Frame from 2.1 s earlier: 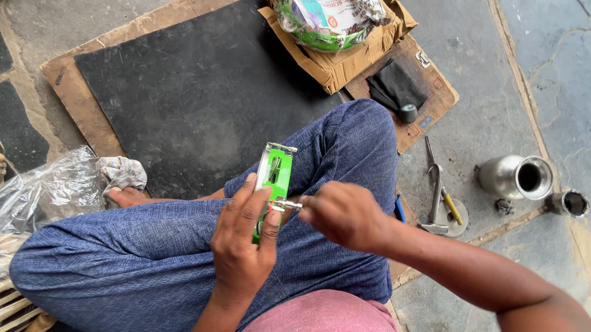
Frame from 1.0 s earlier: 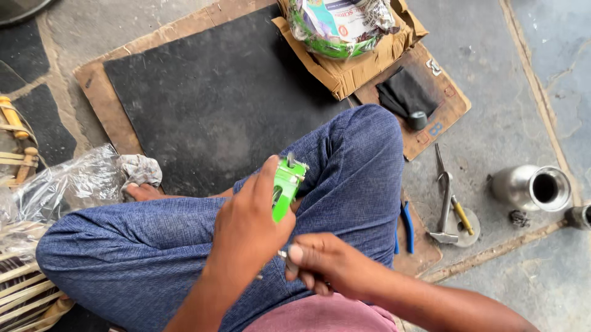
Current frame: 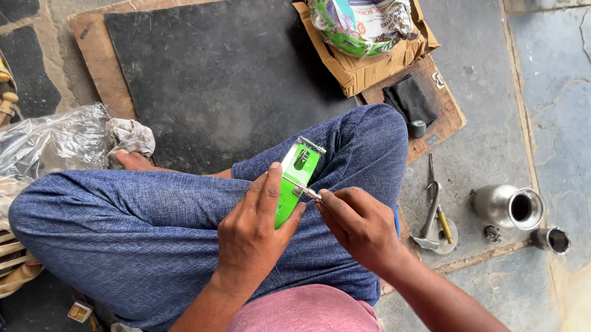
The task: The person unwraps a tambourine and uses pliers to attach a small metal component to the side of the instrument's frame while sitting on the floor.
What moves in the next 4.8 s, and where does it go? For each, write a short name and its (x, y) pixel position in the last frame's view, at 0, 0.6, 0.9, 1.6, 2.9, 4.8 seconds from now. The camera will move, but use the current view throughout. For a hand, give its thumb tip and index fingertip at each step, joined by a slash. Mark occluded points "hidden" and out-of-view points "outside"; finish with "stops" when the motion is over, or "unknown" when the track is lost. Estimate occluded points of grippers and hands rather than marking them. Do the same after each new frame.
green tambourine: (294, 182) (291, 177) (293, 179) (290, 183) (272, 178) (270, 176)
small metal tuning key: (314, 196) (317, 188) (318, 191) (317, 195) (311, 186) (304, 183)
left hand: (303, 208)/(275, 164) (298, 202)/(272, 162) (300, 199)/(275, 161) (298, 207)/(268, 171) (289, 198)/(254, 156) (279, 196)/(251, 161)
right hand: (318, 208)/(321, 194) (324, 194)/(320, 196) (315, 208)/(327, 184) (323, 189)/(328, 211) (316, 197)/(319, 190) (317, 176)/(317, 200)

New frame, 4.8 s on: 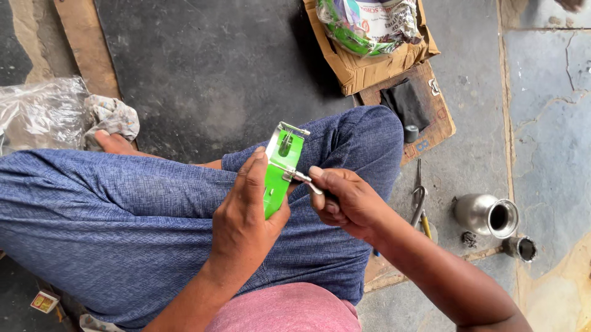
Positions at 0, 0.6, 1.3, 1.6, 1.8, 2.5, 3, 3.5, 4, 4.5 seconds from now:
green tambourine: (279, 172) (286, 160) (283, 170) (271, 168) (276, 170) (278, 168) (277, 165) (283, 167) stops
small metal tuning key: (308, 182) (302, 208) (286, 239) (306, 221) (315, 184) (306, 178) (307, 170) (316, 179) (317, 182) (315, 184)
left hand: (284, 193)/(263, 154) (291, 209)/(255, 183) (294, 192)/(272, 146) (283, 187)/(255, 137) (292, 193)/(258, 145) (292, 190)/(258, 145) (289, 185)/(255, 143) (292, 189)/(260, 147) (293, 191)/(263, 149) (293, 192)/(264, 149)
right hand: (323, 176)/(320, 200) (314, 206)/(314, 222) (292, 246)/(301, 247) (308, 231)/(321, 230) (319, 194)/(325, 190) (307, 187)/(313, 177) (309, 178)/(320, 172) (315, 200)/(323, 173) (318, 195)/(320, 181) (315, 192)/(324, 176)

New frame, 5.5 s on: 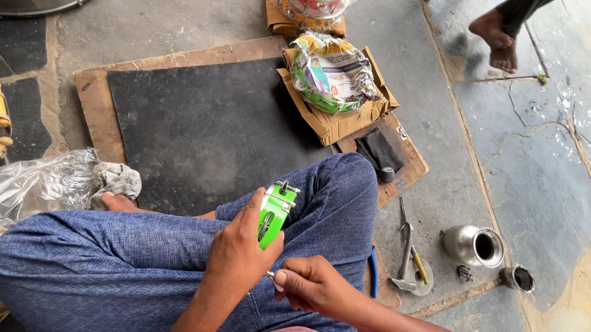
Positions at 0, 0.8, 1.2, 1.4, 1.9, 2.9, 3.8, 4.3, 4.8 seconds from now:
green tambourine: (272, 219) (272, 217) (268, 209) (258, 210) (270, 213) (271, 208) (270, 201) (274, 211) (269, 206)
small metal tuning key: (273, 276) (274, 278) (290, 257) (274, 279) (296, 215) (296, 205) (300, 200) (300, 212) (298, 206)
left hand: (279, 234)/(257, 185) (278, 238)/(255, 186) (268, 228)/(245, 178) (260, 221)/(236, 170) (274, 239)/(253, 186) (278, 232)/(249, 186) (272, 226)/(249, 178) (272, 230)/(254, 183) (273, 230)/(248, 184)
right hand: (276, 276)/(285, 294) (278, 285)/(294, 294) (297, 269)/(302, 273) (291, 281)/(296, 279) (301, 224)/(303, 211) (295, 218)/(303, 206) (304, 214)/(312, 189) (311, 200)/(310, 224) (379, 117)/(386, 88)

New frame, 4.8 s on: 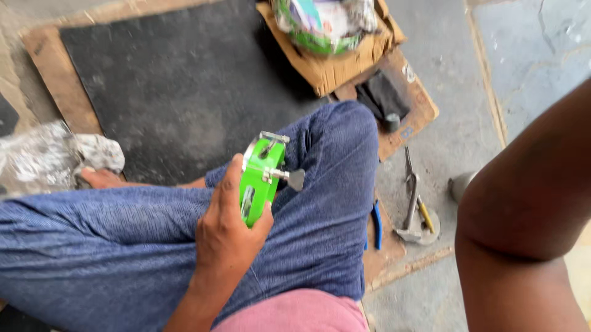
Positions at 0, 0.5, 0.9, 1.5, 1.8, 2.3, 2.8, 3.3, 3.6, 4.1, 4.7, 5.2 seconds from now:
green tambourine: (259, 180) (258, 179) (262, 196) (254, 195) (253, 196) (253, 191) (226, 194) (255, 197) (266, 187) (260, 184) stops
small metal tuning key: (291, 178) (287, 174) (286, 177) (284, 203) (283, 203) (280, 207) (299, 214) (307, 194) (294, 185) (282, 177) (277, 171) (282, 180)
left hand: (266, 205)/(232, 157) (271, 198)/(236, 154) (270, 200)/(237, 157) (264, 217)/(224, 179) (263, 216)/(223, 180) (263, 218)/(228, 179) (231, 212)/(190, 179) (278, 195)/(254, 141) (275, 204)/(249, 154) (269, 198)/(238, 152) (266, 195)/(234, 153) (269, 202)/(236, 157)
right hand: (382, 66)/(390, 25) (294, 196)/(292, 160) (286, 186)/(295, 173) (306, 262)/(316, 200) (292, 306)/(290, 261) (292, 214)/(297, 193) (311, 209)/(314, 213) (314, 196)/(316, 191) (303, 190)/(304, 182) (288, 185)/(291, 173) (284, 183)/(289, 170) (289, 192)/(298, 169)

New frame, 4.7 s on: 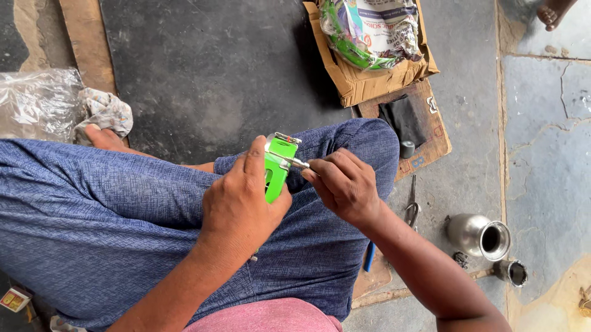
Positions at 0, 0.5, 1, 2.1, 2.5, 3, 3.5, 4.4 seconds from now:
green tambourine: (275, 175) (278, 175) (278, 176) (286, 177) (268, 179) (283, 199) stops
small metal tuning key: (303, 165) (309, 175) (309, 180) (287, 243) (317, 253) (307, 265) stops
left hand: (281, 186)/(258, 136) (283, 194)/(260, 141) (280, 195)/(259, 143) (294, 201)/(276, 143) (276, 208)/(256, 148) (296, 237)/(295, 185) (302, 241)/(304, 186) (304, 230)/(310, 184)
right hand: (301, 178)/(310, 166) (308, 189)/(319, 166) (309, 193)/(318, 171) (295, 254)/(306, 260) (323, 265)/(346, 267) (324, 205)/(328, 213) (326, 206)/(332, 210) (307, 219)/(312, 197)

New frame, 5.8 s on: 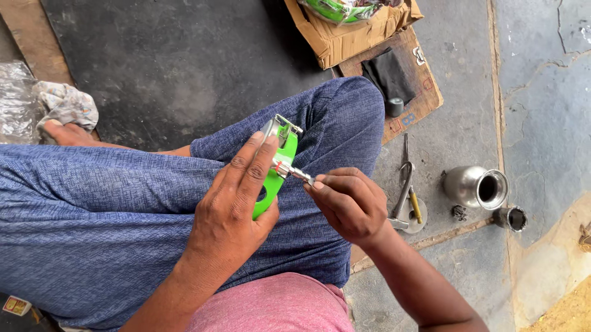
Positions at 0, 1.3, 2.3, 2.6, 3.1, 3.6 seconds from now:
green tambourine: (273, 169) (265, 162) (268, 164) (264, 163) (263, 160) (248, 155)
small metal tuning key: (306, 178) (292, 159) (300, 163) (289, 159) (290, 153) (326, 176)
left hand: (273, 199)/(271, 140) (265, 190)/(247, 125) (269, 193)/(247, 134) (267, 188)/(244, 128) (265, 187)/(242, 122) (256, 186)/(229, 120)
right hand: (305, 185)/(317, 182) (292, 164)/(299, 158) (305, 174)/(308, 169) (294, 174)/(300, 146) (292, 161)/(306, 149) (332, 179)/(337, 200)

